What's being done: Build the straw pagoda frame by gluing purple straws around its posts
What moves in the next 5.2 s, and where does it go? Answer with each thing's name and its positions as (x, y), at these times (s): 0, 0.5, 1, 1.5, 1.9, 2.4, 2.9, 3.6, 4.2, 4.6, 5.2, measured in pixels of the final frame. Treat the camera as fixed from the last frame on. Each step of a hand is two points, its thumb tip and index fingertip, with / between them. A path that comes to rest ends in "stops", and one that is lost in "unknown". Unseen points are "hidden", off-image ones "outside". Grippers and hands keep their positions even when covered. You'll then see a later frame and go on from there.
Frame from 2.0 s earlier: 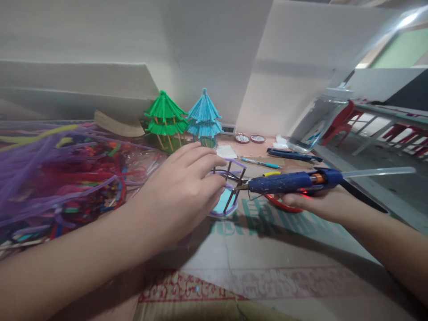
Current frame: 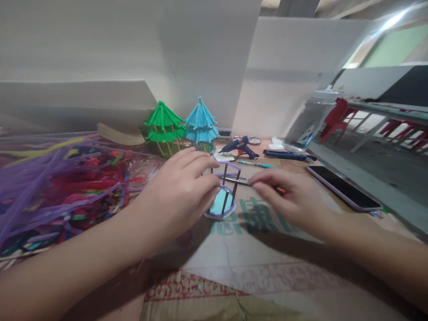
pagoda frame with purple rims and blue base: (223, 191) (224, 191) (223, 191) (222, 191) (223, 192) (219, 191) (218, 191) (218, 190) (218, 190) (216, 190) (214, 191)
left hand: (219, 184)/(217, 187) (219, 186)/(216, 189) (218, 186)/(217, 189) (217, 189)/(216, 190) (218, 189)/(215, 192) (205, 206)/(213, 154) (214, 178)/(213, 180) (213, 181)/(214, 180) (176, 131)/(180, 146) (189, 151)/(185, 160) (202, 161)/(198, 163)
right hand: (253, 182)/(249, 185) (228, 199)/(221, 206) (225, 200)/(220, 207) (224, 199)/(218, 206) (225, 199)/(220, 206) (242, 203)/(241, 196) (247, 188)/(244, 189) (246, 195)/(239, 195) (251, 179)/(248, 180) (241, 178)/(235, 172) (235, 188)/(226, 187)

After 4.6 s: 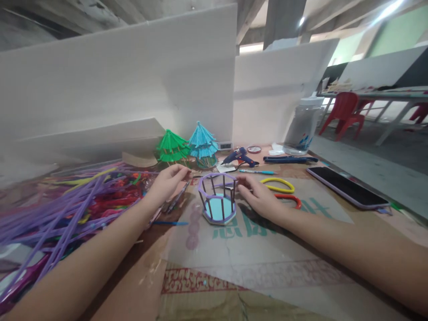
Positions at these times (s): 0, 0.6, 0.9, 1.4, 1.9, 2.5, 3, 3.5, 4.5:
left hand: (191, 167)/(190, 175) (201, 174)/(199, 177) (212, 165)/(210, 167) (216, 178)/(210, 180) (211, 182)/(202, 184) (213, 170)/(210, 176) (216, 174)/(212, 176) (216, 171)/(211, 172) (210, 182)/(205, 179)
right hand: (239, 186)/(233, 181) (234, 196)/(227, 196) (233, 195)/(229, 198) (233, 196)/(230, 199) (233, 199)/(229, 200) (233, 200)/(230, 202) (233, 201)/(230, 203) (232, 201)/(229, 203) (232, 194)/(232, 200)

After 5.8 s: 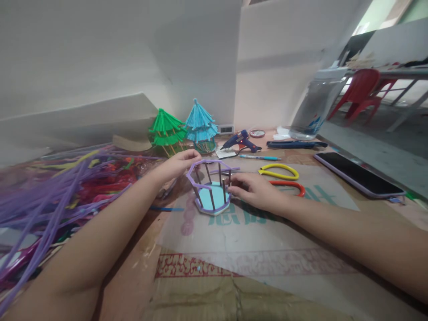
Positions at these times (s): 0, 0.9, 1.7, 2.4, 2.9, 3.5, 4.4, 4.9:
pagoda frame with purple rims and blue base: (211, 187) (216, 178) (216, 178) (216, 178) (217, 178) (219, 183) (229, 194) (229, 198)
left hand: (205, 160)/(199, 163) (183, 143)/(174, 153) (189, 142)/(187, 148) (197, 146)/(197, 151) (199, 148)/(203, 149) (216, 173)/(215, 173) (223, 185)/(224, 187) (225, 187)/(225, 190)
right hand: (228, 188)/(225, 188) (248, 175)/(245, 168) (253, 167)/(248, 166) (230, 154)/(228, 156) (228, 173)/(222, 167) (231, 168)/(226, 166) (227, 168)/(222, 176) (232, 181)/(226, 178)

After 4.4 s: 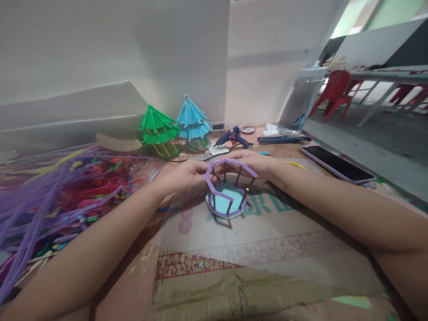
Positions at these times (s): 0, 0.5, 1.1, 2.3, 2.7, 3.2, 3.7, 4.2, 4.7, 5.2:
pagoda frame with purple rims and blue base: (227, 189) (227, 192) (227, 193) (226, 192) (226, 192) (228, 194) (227, 192) (228, 192) (223, 186) (217, 183)
left hand: (220, 180)/(220, 182) (222, 183)/(222, 185) (220, 183)/(220, 186) (214, 172)/(218, 163) (225, 170)/(218, 171) (225, 183)/(222, 182) (215, 189)/(218, 184) (215, 181)/(220, 173) (214, 177)/(213, 177) (208, 175)/(209, 173)
right hand: (223, 163)/(218, 172) (230, 175)/(223, 173) (227, 181)/(221, 177) (222, 158)/(222, 155) (224, 161)/(215, 162) (226, 163)/(216, 161) (224, 159)/(217, 158) (244, 159)/(244, 162) (244, 174)/(244, 174) (228, 173)/(232, 169)

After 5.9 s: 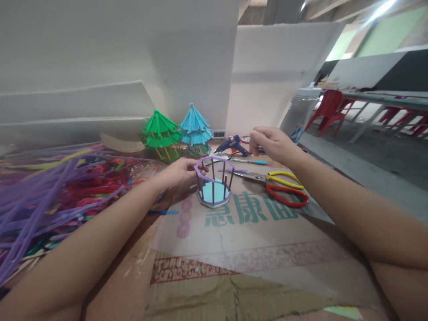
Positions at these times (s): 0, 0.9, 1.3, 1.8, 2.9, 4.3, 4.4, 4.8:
short purple straw piece: (233, 170) (241, 141) (221, 158) (218, 165) (229, 139) (235, 149) (236, 144) (227, 157)
left hand: (208, 175)/(206, 174) (194, 147)/(196, 147) (218, 164)/(217, 163) (206, 171)/(209, 173) unknown
right hand: (247, 135)/(254, 151) (249, 146)/(250, 148) (241, 153)/(237, 164) (233, 165)/(225, 165) (250, 139)/(243, 142) (232, 160)/(229, 162) (231, 155)/(232, 160) (231, 163)/(225, 160)

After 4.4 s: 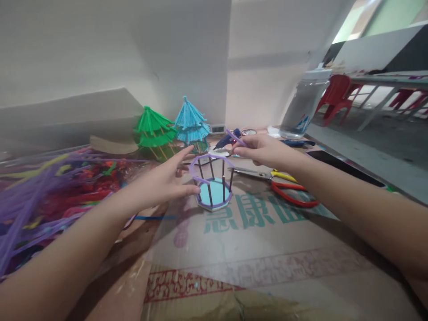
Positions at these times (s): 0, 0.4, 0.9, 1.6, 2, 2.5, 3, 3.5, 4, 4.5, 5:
pagoda frame with purple rims and blue base: (213, 183) (213, 183) (219, 185) (221, 187) (221, 188) stops
short purple straw piece: (236, 139) (226, 155) (226, 175) (272, 106) (226, 153) (222, 178) (222, 184) (219, 185) stops
left hand: (199, 188)/(194, 147) (206, 201)/(212, 179) (209, 199)/(219, 165) (209, 201)/(216, 169) (203, 211)/(212, 168) (212, 180)/(216, 177) (218, 187)/(213, 186) (205, 181)/(213, 181) (207, 182)/(211, 182) (207, 184)/(213, 183) (213, 185)/(214, 182)
right hand: (231, 152)/(232, 158) (231, 162)/(224, 158) (242, 169)/(239, 174) (256, 119)/(250, 135) (242, 152)/(222, 151) (244, 173)/(228, 177) (237, 186)/(230, 185) (236, 179)/(229, 183) (234, 180)/(224, 185) stops

